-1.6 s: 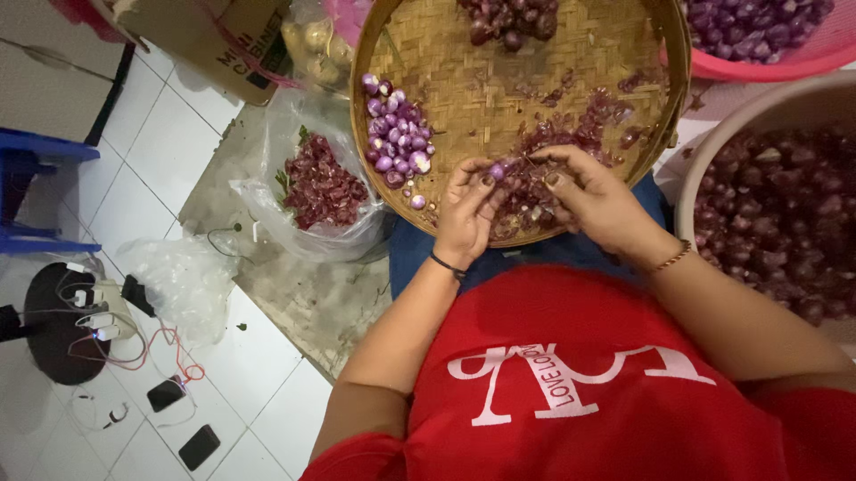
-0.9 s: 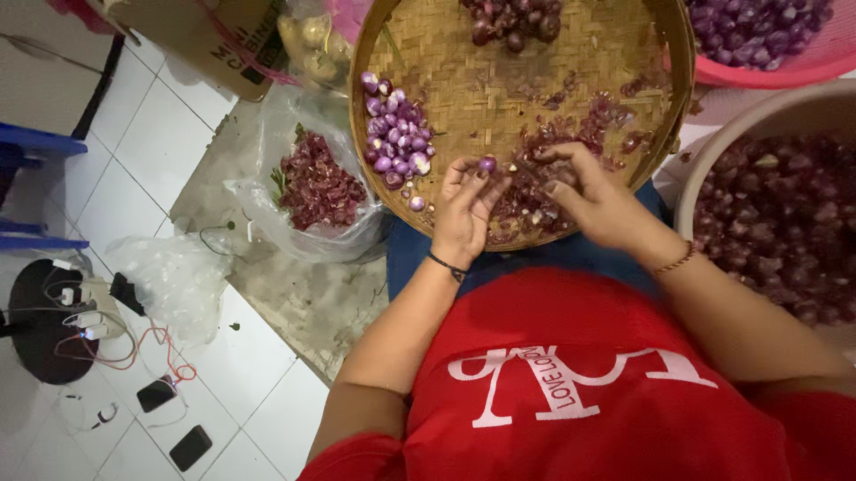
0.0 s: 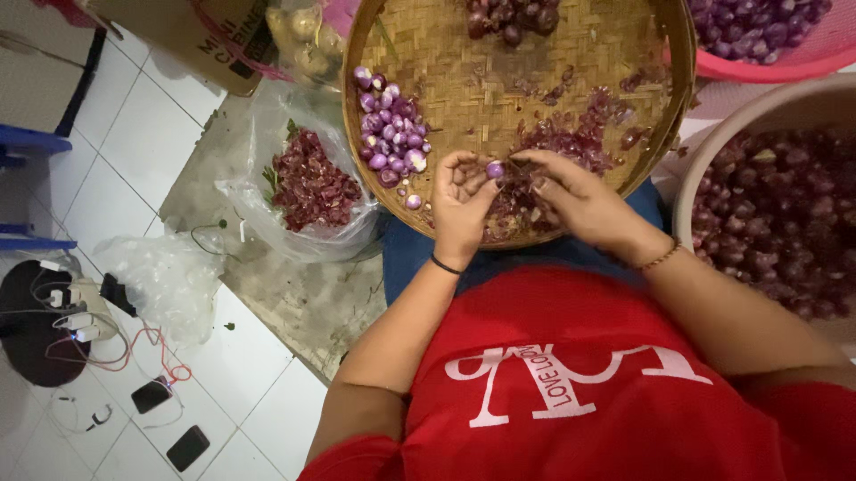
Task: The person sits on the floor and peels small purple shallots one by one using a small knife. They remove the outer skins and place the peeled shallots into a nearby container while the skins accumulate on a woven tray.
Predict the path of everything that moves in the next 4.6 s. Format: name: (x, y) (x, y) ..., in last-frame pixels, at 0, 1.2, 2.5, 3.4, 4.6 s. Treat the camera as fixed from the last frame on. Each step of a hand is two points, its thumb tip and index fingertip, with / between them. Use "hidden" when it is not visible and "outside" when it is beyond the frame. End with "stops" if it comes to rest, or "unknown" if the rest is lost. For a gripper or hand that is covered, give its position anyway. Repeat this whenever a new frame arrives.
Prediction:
small knife: (522, 166) (514, 166) (573, 146) (506, 183) (504, 174)
small purple shallot: hidden hidden (510, 39) (493, 174) (495, 179)
left hand: (495, 182)/(473, 156) (492, 177)/(477, 155) (522, 54)/(526, 26) (477, 169)/(486, 141) (494, 179)/(495, 161)
right hand: (536, 188)/(513, 160) (524, 188)/(504, 158) (588, 167)/(570, 148) (530, 205)/(524, 168) (531, 195)/(523, 162)

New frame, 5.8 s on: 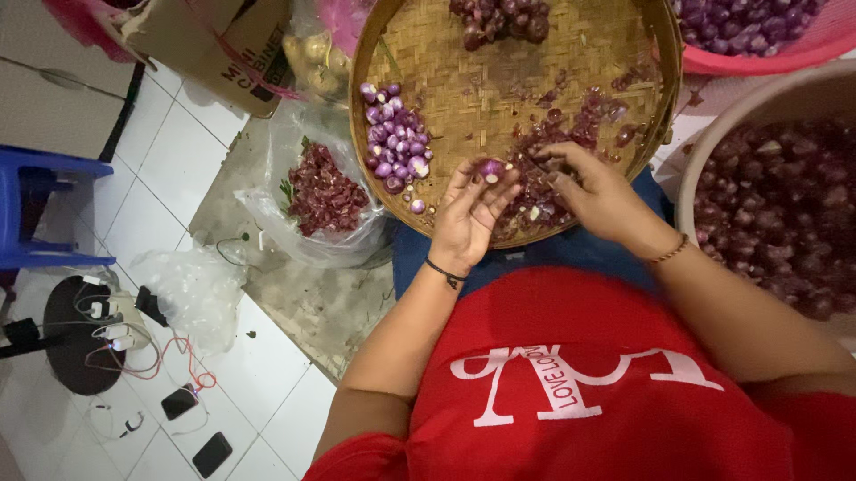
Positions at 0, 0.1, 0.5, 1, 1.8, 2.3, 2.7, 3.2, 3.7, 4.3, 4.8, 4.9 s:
small knife: (539, 162) (538, 163) (503, 179) (524, 176) (547, 170) (522, 175) (530, 170) (548, 164) (518, 182) (508, 186) (514, 188) (515, 188)
small purple shallot: (491, 170) (492, 171) (500, 171) (504, 176) (498, 179) (502, 179) (494, 177) (492, 173) (499, 181) (501, 185) stops
left hand: (479, 181)/(483, 163) (482, 178)/(485, 161) (488, 182)/(487, 166) (492, 186)/(491, 164) (490, 193)/(475, 162) (494, 193)/(485, 163) (485, 189)/(488, 165) (489, 185)/(490, 158) (495, 185)/(492, 162) (502, 194)/(500, 165) (504, 192)/(502, 164) (509, 195)/(506, 166)
right hand: (552, 180)/(539, 152) (553, 185)/(535, 157) (526, 198)/(516, 159) (531, 190)/(516, 164) (556, 185)/(540, 164) (536, 195)/(518, 168) (541, 188)/(524, 163) (553, 178)/(536, 159) (536, 199)/(522, 165) (529, 203)/(516, 166) (527, 197)/(516, 182) (532, 201)/(520, 187)

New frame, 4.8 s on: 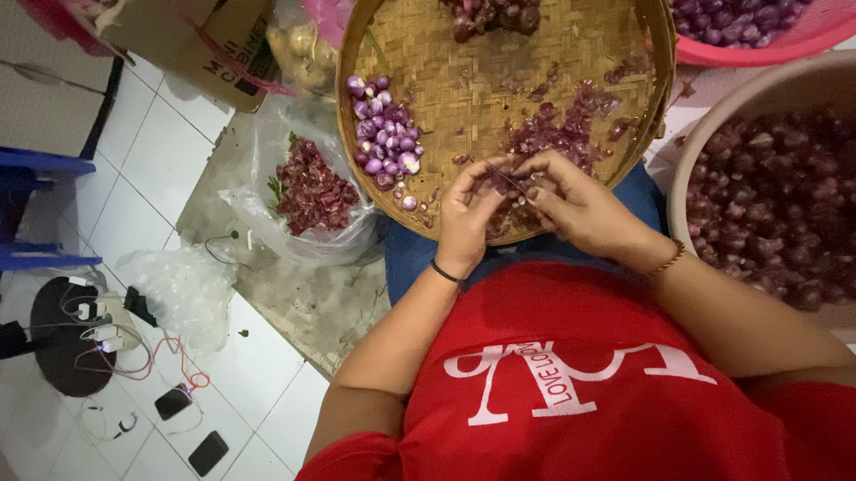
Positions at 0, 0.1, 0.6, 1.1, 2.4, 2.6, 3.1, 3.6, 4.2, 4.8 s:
small knife: (512, 183) (514, 183) (580, 138) (517, 186) (531, 175) (525, 184) (521, 187) (520, 191) (555, 162) (517, 187)
right hand: (526, 192)/(515, 177) (531, 196)/(519, 182) (575, 162)/(570, 127) (542, 207)/(528, 169) (546, 195)/(527, 172) (543, 201)/(525, 172) (544, 202)/(521, 178) (547, 210)/(527, 180) (561, 176)/(546, 152) (537, 210)/(520, 174)

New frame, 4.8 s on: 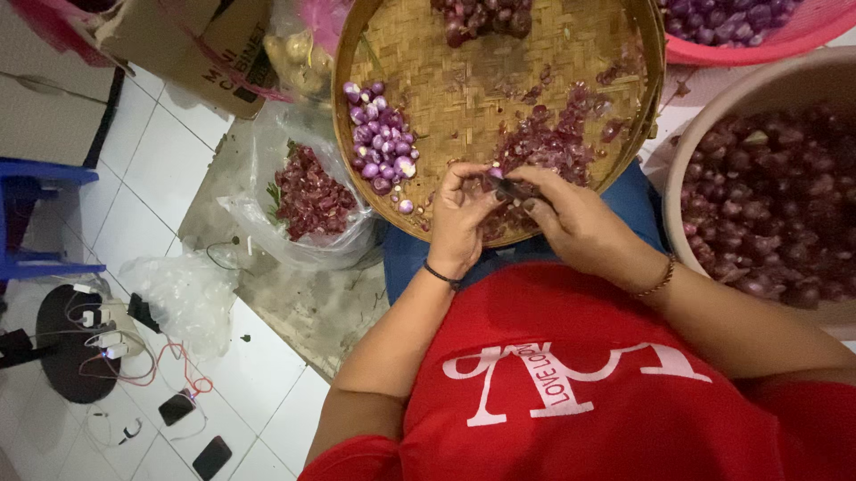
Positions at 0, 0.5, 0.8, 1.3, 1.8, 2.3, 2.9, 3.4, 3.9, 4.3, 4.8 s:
small knife: (511, 188) (527, 176) (525, 176) (531, 164) (542, 166) (569, 151) (542, 130) (519, 139) (486, 196) stops
small purple shallot: (495, 176) (495, 178) (499, 183) (486, 180) (403, 148) hidden hidden hidden hidden hidden hidden
small purple shallot: hidden hidden hidden hidden hidden hidden (477, 71) (464, 155) (480, 190) stops
left hand: (496, 195)/(484, 173) (493, 193)/(489, 168) (489, 196)/(500, 165) (472, 189)/(480, 144) (407, 155)/(400, 133) (470, 65)/(467, 35) (468, 72)/(471, 55) (455, 164)/(448, 131) (482, 202)/(480, 166) (488, 201)/(484, 168) (491, 205)/(488, 171)
right hand: (531, 210)/(514, 175) (536, 192)/(519, 162) (533, 191)/(517, 165) (552, 185)/(546, 123) (562, 190)/(540, 155) (580, 169)/(564, 143) (561, 155)/(546, 125) (542, 163)/(531, 123) (508, 208)/(495, 165) (509, 208)/(499, 170) (508, 208)/(500, 171)

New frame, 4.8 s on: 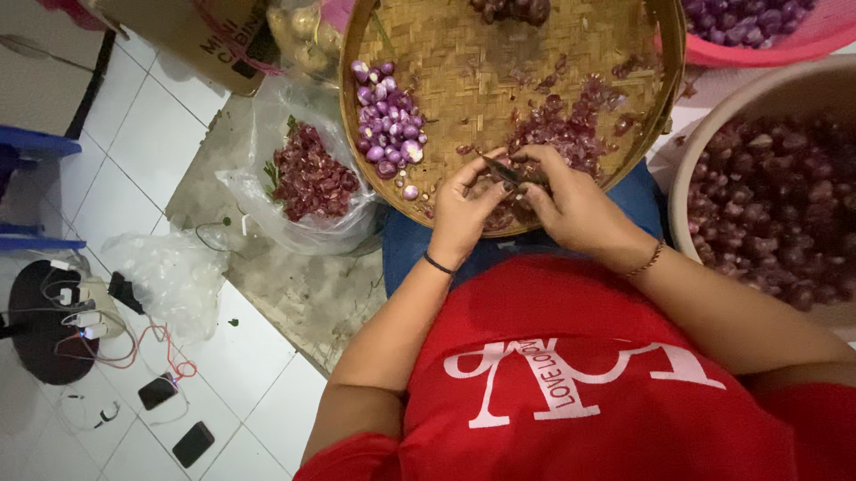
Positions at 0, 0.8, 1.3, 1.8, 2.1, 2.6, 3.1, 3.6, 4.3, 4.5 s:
small knife: (503, 171) (509, 163) (540, 156) (547, 161) (538, 179) (558, 161) (540, 168) (528, 180) (535, 178) (543, 177)
small purple shallot: (495, 171) (512, 176) (518, 180) (517, 182) (520, 189) (516, 184) stops
left hand: (504, 186)/(503, 152) (510, 192)/(508, 156) (511, 192)/(518, 166) (502, 186)/(501, 156) (506, 191)/(508, 166) (504, 188)/(503, 165) (508, 195)/(500, 162) stops
right hand: (525, 189)/(519, 151) (532, 180)/(525, 164) (549, 168)/(542, 149) (555, 189)/(536, 146) (559, 193)/(536, 159) (565, 185)/(548, 153) (551, 189)/(532, 164) (556, 204)/(539, 170) (556, 199)/(539, 168) (555, 192)/(531, 167)

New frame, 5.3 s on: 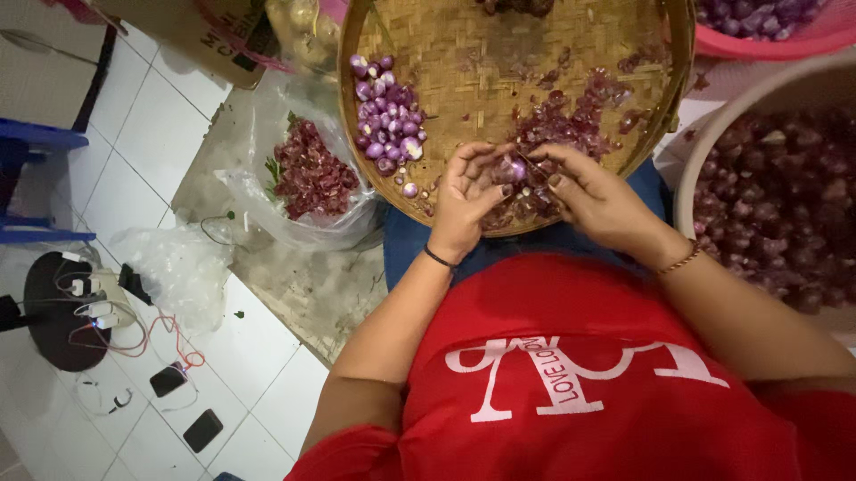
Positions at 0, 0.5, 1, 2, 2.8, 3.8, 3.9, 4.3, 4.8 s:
small knife: (534, 166) (518, 170) (528, 144) (504, 136) (484, 150) (501, 153) (502, 154) (511, 138) (508, 145)
small purple shallot: (512, 170) (505, 172) (496, 161) (475, 157) (476, 158) (476, 148) (476, 150) (476, 148) (482, 154)
left hand: (502, 189)/(490, 146) (498, 175)/(494, 152) (487, 170)/(480, 146) (466, 169)/(460, 143) (466, 163)/(456, 139) (469, 159)/(467, 133) (470, 157)/(473, 136) (469, 157)/(469, 138) (475, 163)/(480, 132)
right hand: (552, 184)/(532, 158) (536, 181)/(518, 154) (534, 161)/(518, 135) (516, 149)/(490, 123) (506, 171)/(482, 143) (511, 171)/(492, 144) (515, 167)/(496, 139) (518, 163)/(500, 130) (515, 165)/(498, 139)

